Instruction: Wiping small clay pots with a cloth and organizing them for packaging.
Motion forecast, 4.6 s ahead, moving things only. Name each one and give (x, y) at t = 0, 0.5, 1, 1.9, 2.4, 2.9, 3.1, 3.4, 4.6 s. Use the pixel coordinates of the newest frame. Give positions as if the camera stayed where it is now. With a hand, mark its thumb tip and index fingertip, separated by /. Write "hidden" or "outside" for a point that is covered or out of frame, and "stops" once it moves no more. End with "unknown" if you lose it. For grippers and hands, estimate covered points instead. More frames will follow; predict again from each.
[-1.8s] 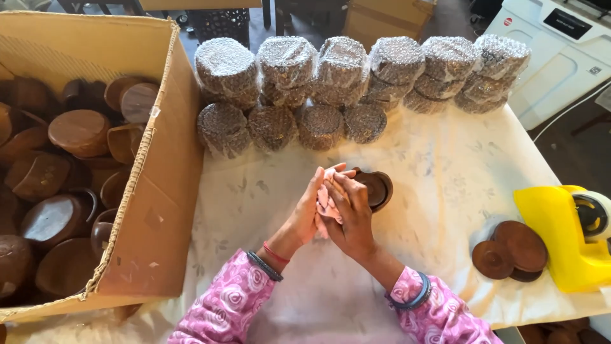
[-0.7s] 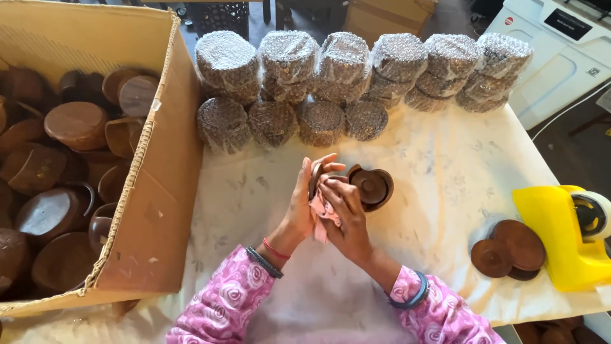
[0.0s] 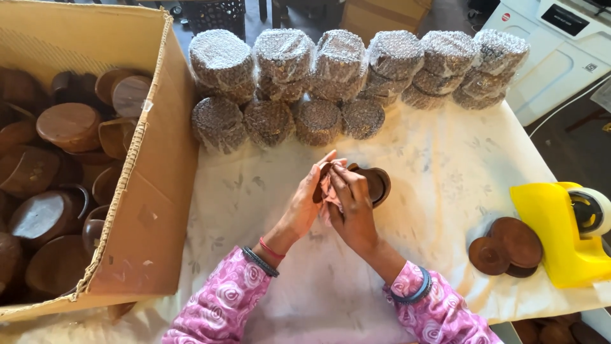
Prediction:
pink cloth: (329, 192) (337, 191) (326, 210) (422, 187) (418, 185) (416, 185) (410, 187) (408, 188) (406, 192)
small brown clay lid: (322, 183) (321, 177) (320, 169) (369, 186) (369, 187) (367, 183) stops
small brown clay lid with knob: (489, 255) (489, 255) (489, 255) (489, 255) (489, 255) (489, 255) (489, 255) (489, 255) (505, 249)
left hand: (313, 166)/(335, 154) (330, 177)/(347, 176) (305, 163)/(312, 160) (362, 174)/(361, 168) (370, 210)/(365, 168) (368, 207)/(363, 164) (370, 206)/(362, 161) (366, 206)/(360, 164) (501, 257)/(514, 245)
right hand: (331, 201)/(331, 170) (340, 198)/(339, 170) (329, 192)/(327, 188) (426, 173)/(437, 170) (421, 173)/(431, 167) (416, 173)/(425, 167) (410, 177)/(417, 170) stops

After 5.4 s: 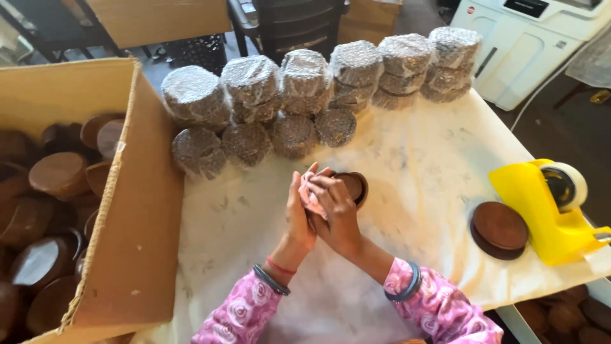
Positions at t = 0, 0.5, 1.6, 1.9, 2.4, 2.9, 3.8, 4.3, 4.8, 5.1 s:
pink cloth: (310, 194) (314, 209) (316, 215) (327, 200) (316, 210) (304, 226) (313, 226) (314, 221) (413, 163) (412, 174)
small brown clay lid with knob: (311, 215) hidden (305, 197) (314, 202) (307, 212) hidden hidden (319, 192) (318, 192) (345, 185)
left hand: (293, 174)/(319, 165) (302, 172)/(328, 165) (295, 171)/(309, 179) (299, 176)/(325, 160) (296, 178)/(317, 163) (289, 179)/(315, 163) (301, 180)/(325, 181) (301, 179)/(327, 165) (323, 177)/(319, 180) (342, 170)/(336, 170)
right hand: (313, 206)/(311, 185) (317, 214)/(314, 191) (322, 214)/(320, 188) (326, 199)/(325, 173) (315, 212)/(313, 186) (307, 225)/(302, 204) (309, 224)/(307, 199) (316, 219)/(310, 195) (420, 156)/(428, 149) (420, 155)/(428, 154)

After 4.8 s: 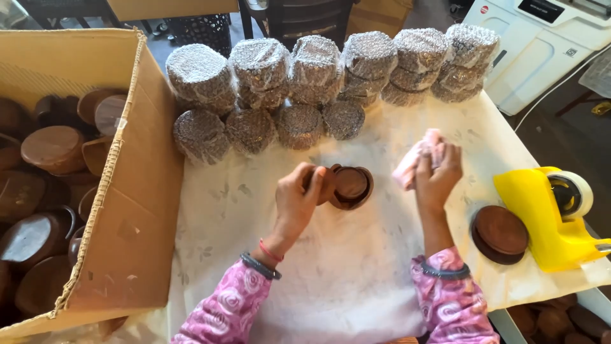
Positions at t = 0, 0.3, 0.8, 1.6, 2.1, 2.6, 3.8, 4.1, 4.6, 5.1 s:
small brown clay lid with knob: (321, 184) (346, 179) (348, 184) (348, 186) (346, 186) (347, 186) (346, 184) (336, 185) (343, 184) (343, 186)
small brown clay pot: (350, 189) (350, 189) (350, 189) (326, 192) (330, 192) (334, 193) (343, 191) (336, 191) (342, 192) (342, 194)
left hand: (327, 170)/(322, 173) (346, 163)/(339, 163) (320, 162)/(330, 161) (323, 163)/(333, 168) (327, 167)/(333, 168) (330, 168)/(334, 168) (324, 162)/(333, 167) (320, 161)/(329, 161) (325, 161)/(334, 151) (333, 168)/(335, 154)
right hand: (424, 153)/(432, 146) (422, 152)/(430, 151) (423, 155)/(433, 148) (344, 211)/(345, 168) (349, 210)/(354, 163) (364, 187)/(367, 169) (369, 175)/(363, 177) (359, 174)/(351, 174) (365, 170)/(359, 169) (345, 183)/(353, 157)

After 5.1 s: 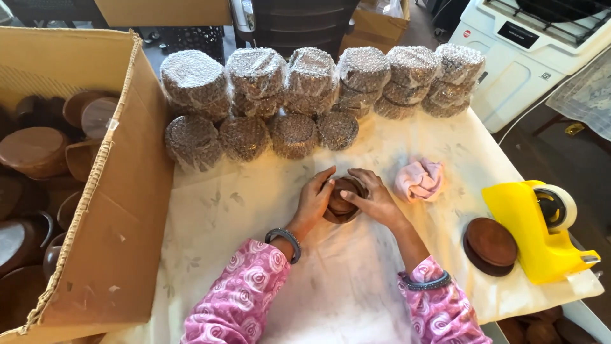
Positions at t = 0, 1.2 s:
small brown clay lid with knob: (343, 197) (331, 214)
small brown clay pot: (343, 204) (331, 221)
left hand: (331, 180)/(333, 167) (271, 219)/(273, 188)
right hand: (343, 195)/(350, 170) (365, 172)/(362, 174)

